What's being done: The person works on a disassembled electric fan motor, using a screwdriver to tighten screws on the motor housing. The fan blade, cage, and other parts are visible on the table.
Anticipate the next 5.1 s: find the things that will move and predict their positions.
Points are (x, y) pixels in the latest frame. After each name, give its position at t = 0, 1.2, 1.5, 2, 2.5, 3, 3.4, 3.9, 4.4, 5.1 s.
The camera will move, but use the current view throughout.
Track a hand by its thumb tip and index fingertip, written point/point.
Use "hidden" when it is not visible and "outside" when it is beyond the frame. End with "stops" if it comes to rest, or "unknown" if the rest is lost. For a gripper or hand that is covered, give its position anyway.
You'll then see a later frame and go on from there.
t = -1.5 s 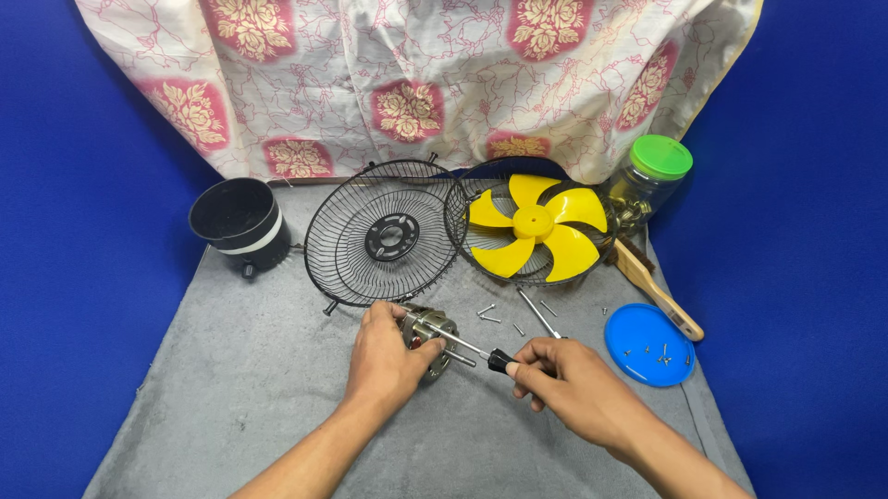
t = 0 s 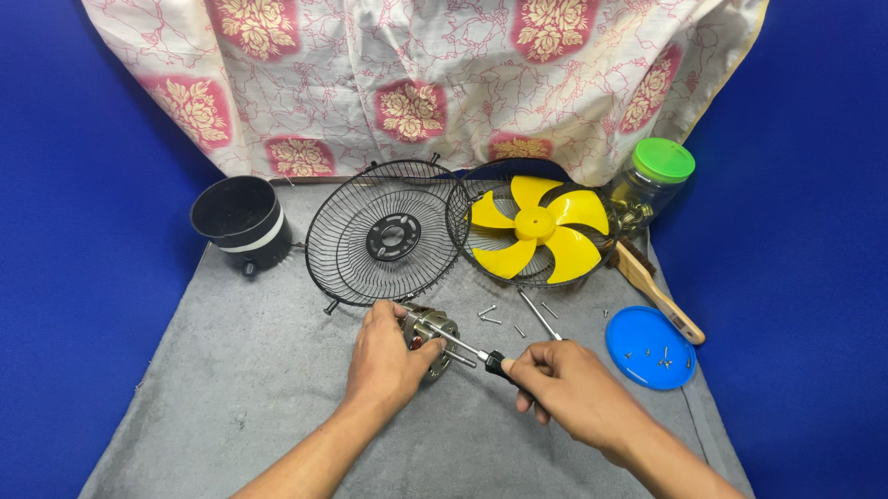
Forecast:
right hand: (498, 373)/(517, 391) (505, 373)/(518, 378) (504, 390)/(517, 367) (508, 377)/(521, 368) (511, 369)/(524, 365) (508, 367)/(521, 372) (509, 372)/(525, 370) (512, 357)/(521, 363) (511, 355)/(516, 367) (512, 373)/(528, 359)

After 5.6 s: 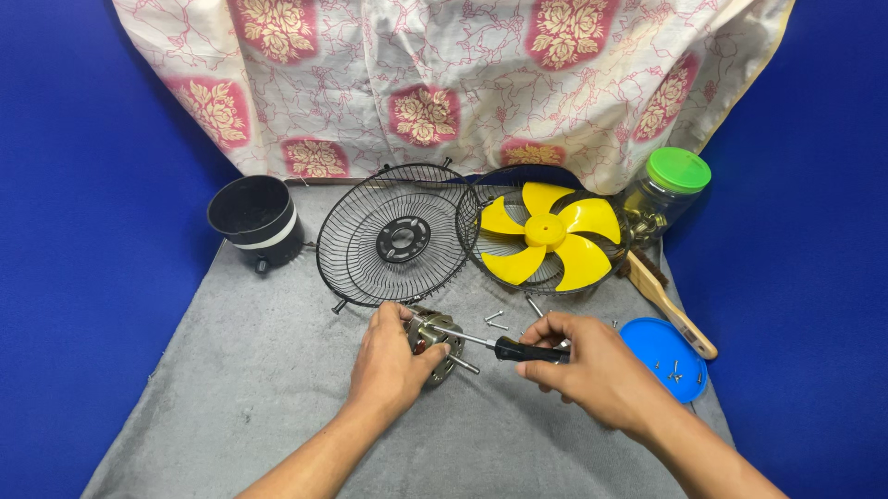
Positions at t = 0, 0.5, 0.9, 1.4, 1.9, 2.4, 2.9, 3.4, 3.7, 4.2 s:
right hand: (523, 373)/(530, 360) (518, 366)/(529, 360) (521, 373)/(530, 371) (515, 383)/(527, 360) (514, 372)/(522, 368) (522, 357)/(531, 370) (514, 366)/(526, 375) (506, 394)/(528, 372) (519, 366)/(534, 374) (514, 367)/(528, 353)

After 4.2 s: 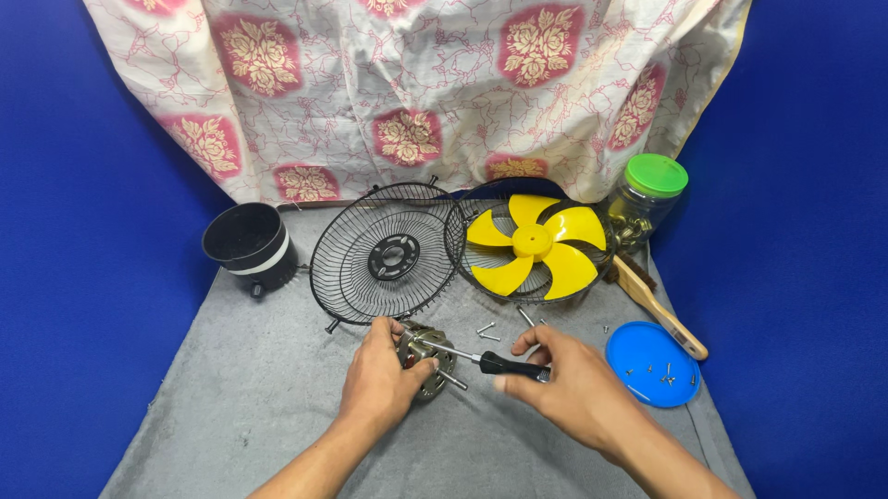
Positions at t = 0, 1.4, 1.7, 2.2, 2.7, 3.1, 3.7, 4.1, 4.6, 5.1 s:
right hand: (503, 377)/(517, 362) (499, 389)/(513, 391) (503, 377)/(517, 382) (508, 379)/(520, 389) (505, 385)/(528, 391) (501, 369)/(528, 401) (499, 387)/(517, 377) (501, 371)/(521, 385) (499, 378)/(517, 382) (504, 384)/(514, 378)

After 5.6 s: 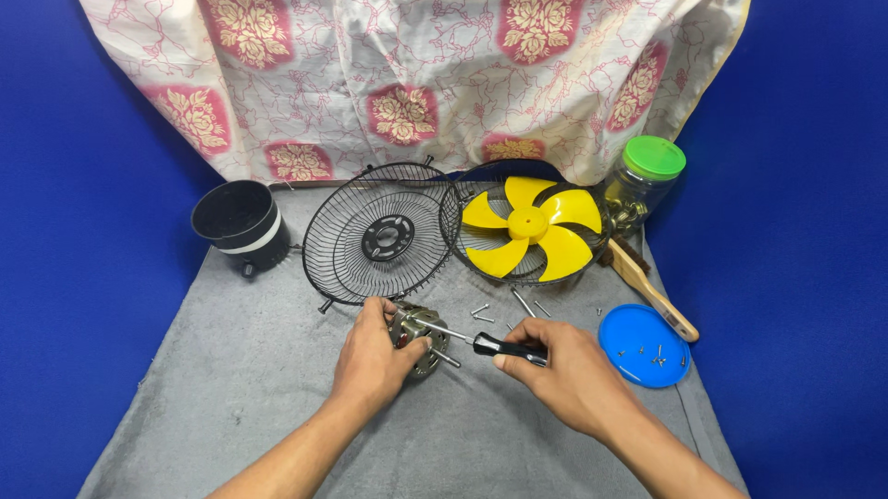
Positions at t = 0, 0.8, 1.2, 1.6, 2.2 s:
right hand: (494, 364)/(508, 350) (497, 358)/(508, 355) (488, 384)/(517, 364) (499, 388)/(516, 357) (498, 395)/(510, 359)

